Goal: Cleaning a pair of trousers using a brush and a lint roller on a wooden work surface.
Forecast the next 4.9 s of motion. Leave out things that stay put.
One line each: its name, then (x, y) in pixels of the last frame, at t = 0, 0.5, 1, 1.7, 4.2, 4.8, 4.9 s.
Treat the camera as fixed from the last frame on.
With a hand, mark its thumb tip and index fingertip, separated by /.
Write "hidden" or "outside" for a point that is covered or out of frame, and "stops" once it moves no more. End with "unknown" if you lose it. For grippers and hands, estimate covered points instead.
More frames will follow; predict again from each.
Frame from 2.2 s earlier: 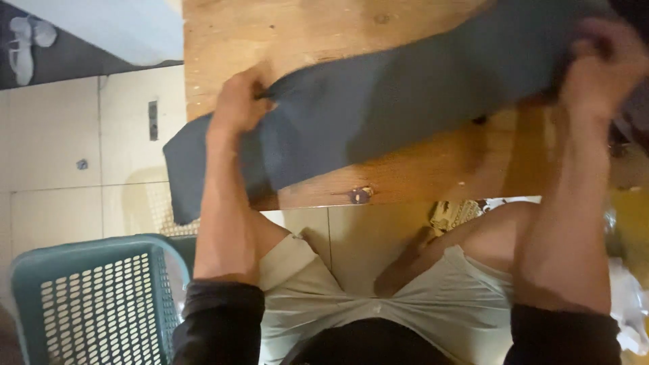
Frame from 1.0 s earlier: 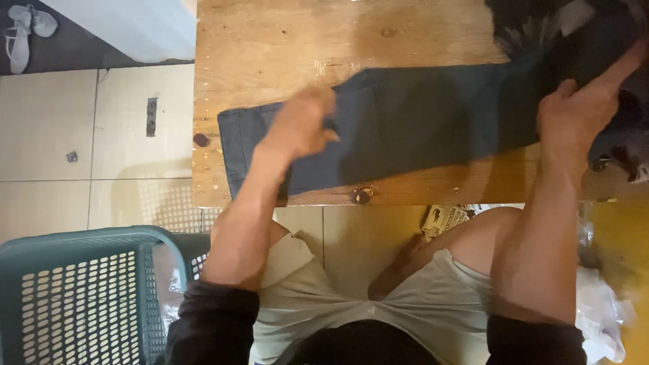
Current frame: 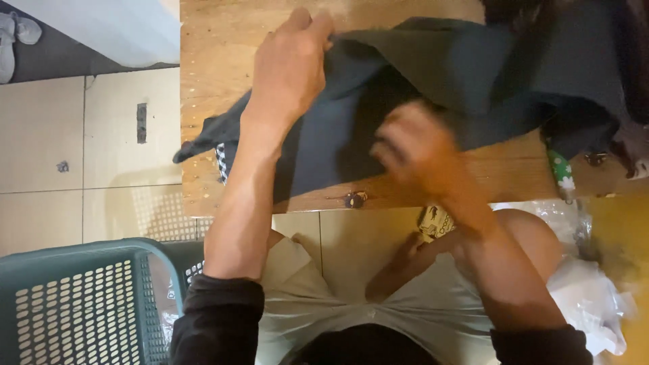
dark grey trousers: (380, 106) (371, 109) (372, 111) (383, 107) (366, 105) (375, 103) (373, 103)
left hand: (322, 41)/(321, 38) (291, 31)/(310, 5) (324, 135)/(303, 105) (331, 145)/(304, 87) (363, 161)/(332, 83) (373, 139)/(329, 69) (375, 138)/(329, 68)
right hand: (386, 144)/(394, 131) (369, 194)/(374, 185) (419, 110)/(426, 98) (434, 78)/(440, 71) unknown

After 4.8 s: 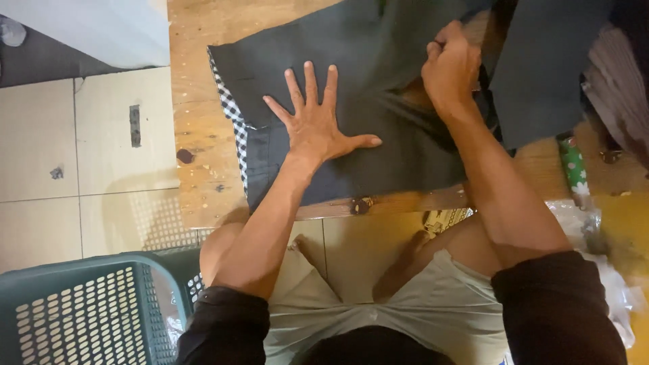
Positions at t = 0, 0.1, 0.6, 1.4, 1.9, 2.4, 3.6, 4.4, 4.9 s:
dark grey trousers: (380, 101) (379, 101) (360, 103) (386, 94) (383, 91) (382, 93) (378, 90) (388, 88) (401, 88)
white lint roller with dark handle: hidden hidden hidden outside hidden hidden outside (311, 145) (394, 138)
left hand: (380, 141)/(331, 67) (382, 139)/(331, 65) (349, 111)/(330, 67) (356, 183)/(340, 111) (354, 183)/(340, 110) (358, 179)/(341, 106) (311, 149)/(284, 100) (256, 118)/(232, 92) (255, 131)/(243, 103)
right hand: (437, 44)/(440, 41) (430, 44)/(439, 25) (375, 119)/(376, 79) (506, 97)/(520, 85) (478, 81)/(480, 77) (414, 124)/(446, 91) outside (337, 183)/(336, 160) (402, 178)/(409, 162)

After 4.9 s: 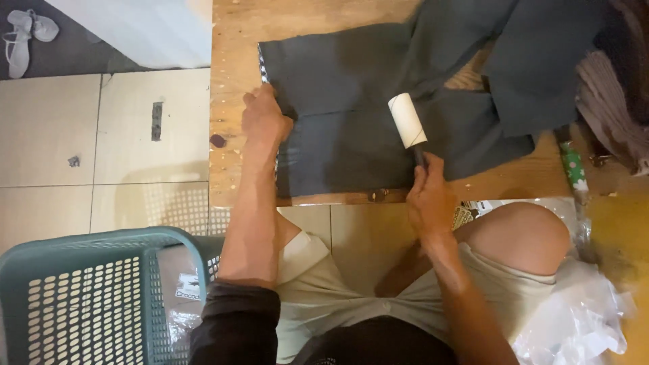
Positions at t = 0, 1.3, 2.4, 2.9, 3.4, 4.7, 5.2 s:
dark grey trousers: (416, 93) (397, 96) (379, 93) (370, 85) (363, 87) (378, 92) (375, 100)
white lint roller with dark handle: (412, 132) (398, 160) (479, 67) (380, 134) (417, 128) hidden (544, 93)
left hand: (283, 126)/(273, 99) (255, 130)/(245, 110) (359, 120)/(335, 87) (360, 156)/(331, 81) (358, 162)/(328, 80) (370, 127)/(339, 74) (355, 162)/(346, 77)
right hand: (416, 169)/(423, 156) (422, 217)/(425, 188) (473, 106)/(487, 101) (400, 164)/(409, 151) (425, 167)/(434, 160) outside (502, 146)/(542, 143)

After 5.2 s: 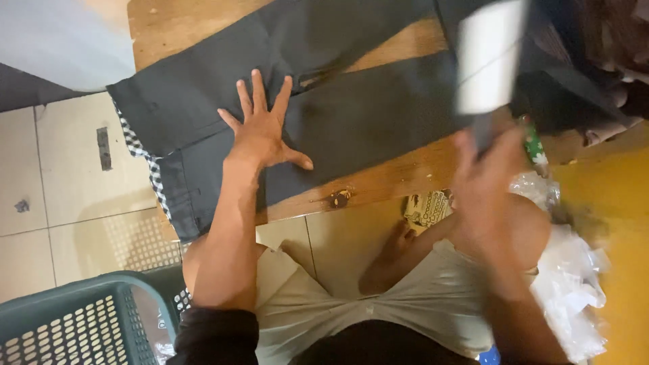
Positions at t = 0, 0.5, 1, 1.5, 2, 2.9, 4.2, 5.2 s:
dark grey trousers: (319, 101) (315, 103) (320, 98) (319, 94) (322, 97) (298, 104) (285, 92) (288, 99)
white lint roller with dark handle: (487, 76) (443, 125) (446, 122) (339, 145) (491, 89) (476, 100) (458, 19) (447, 100)
left hand: (310, 171)/(284, 81) (292, 191)/(280, 90) (293, 193)/(280, 91) (313, 185)/(281, 91) (332, 144)/(297, 74) (268, 140)/(256, 100) (333, 176)/(297, 107) (314, 183)/(279, 115)
right hand: (454, 135)/(494, 126) (441, 165)/(448, 160) (444, 163)/(453, 152) (359, 179)/(361, 162) (484, 144)/(497, 126) (462, 147)/(469, 138) (442, 64)/(465, 60) (442, 151)/(450, 135)

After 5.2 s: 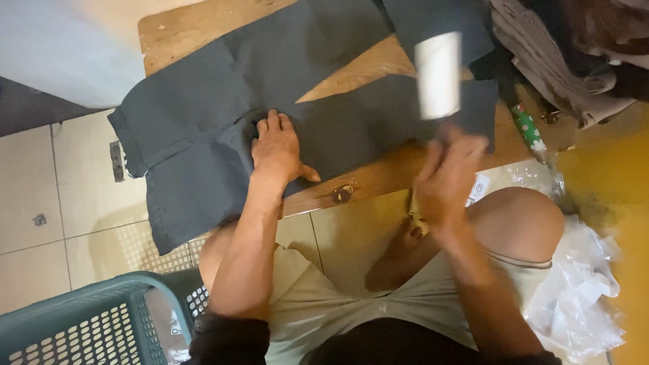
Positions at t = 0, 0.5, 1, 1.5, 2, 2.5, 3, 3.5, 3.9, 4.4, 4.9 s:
dark grey trousers: (289, 101) (288, 102) (285, 100) (265, 107) (267, 105) (267, 109) (273, 106) (270, 103) (273, 112) (292, 139) (307, 145)
white lint roller with dark handle: (439, 91) (422, 127) (486, 118) (449, 93) (416, 117) (461, 127) (462, 142) (450, 141) (505, 113) (399, 42) (425, 11)
left hand: (317, 180)/(280, 117) (305, 183)/(280, 117) (357, 160)/(346, 109) (354, 155)/(322, 116) (346, 168)/(330, 113) (346, 169)/(330, 113) (345, 170)/(329, 113) (345, 170)/(330, 113) (341, 143)/(338, 133) (418, 185)/(431, 162) (300, 124)/(296, 116)
right hand: (437, 141)/(444, 125) (434, 178)/(436, 164) (478, 163)/(492, 148) (452, 132)/(451, 129) (427, 152)/(432, 148) (455, 177)/(466, 163) (458, 194)/(460, 174) (457, 182)/(463, 167) (485, 155)/(501, 150) (394, 94)/(408, 90) (408, 60)/(428, 55)

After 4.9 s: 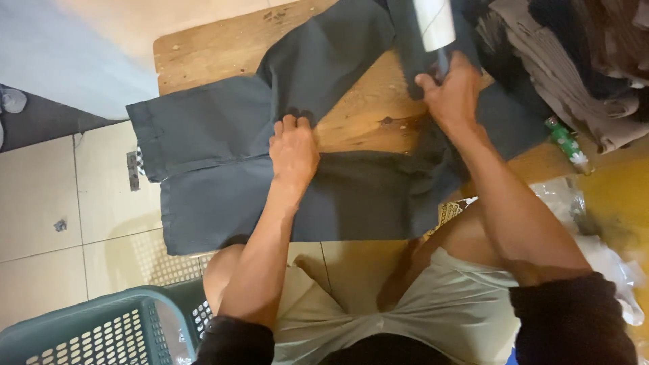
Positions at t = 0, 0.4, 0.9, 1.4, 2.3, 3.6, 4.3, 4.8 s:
dark grey trousers: (314, 162) (320, 158) (374, 121) (354, 136) (341, 137) (353, 139) (342, 146) (344, 153)
white lint roller with dark handle: (436, 30) (468, 24) (596, 26) (412, 54) (222, 138) (300, 59) (316, 100) (344, 92)
left hand: (308, 141)/(304, 134) (297, 135)/(301, 130) (356, 142)/(371, 128) (231, 124)/(186, 118) (197, 148)/(176, 145) (197, 147)/(179, 145) (204, 147)/(173, 147) (224, 132)/(165, 104)
right hand: (418, 79)/(438, 74) (460, 62)/(465, 61) (570, 30)/(619, 16) (410, 97)/(429, 98) (250, 158)/(252, 153) (309, 89)/(311, 81) (338, 130)/(347, 127) (365, 119)/(369, 116)

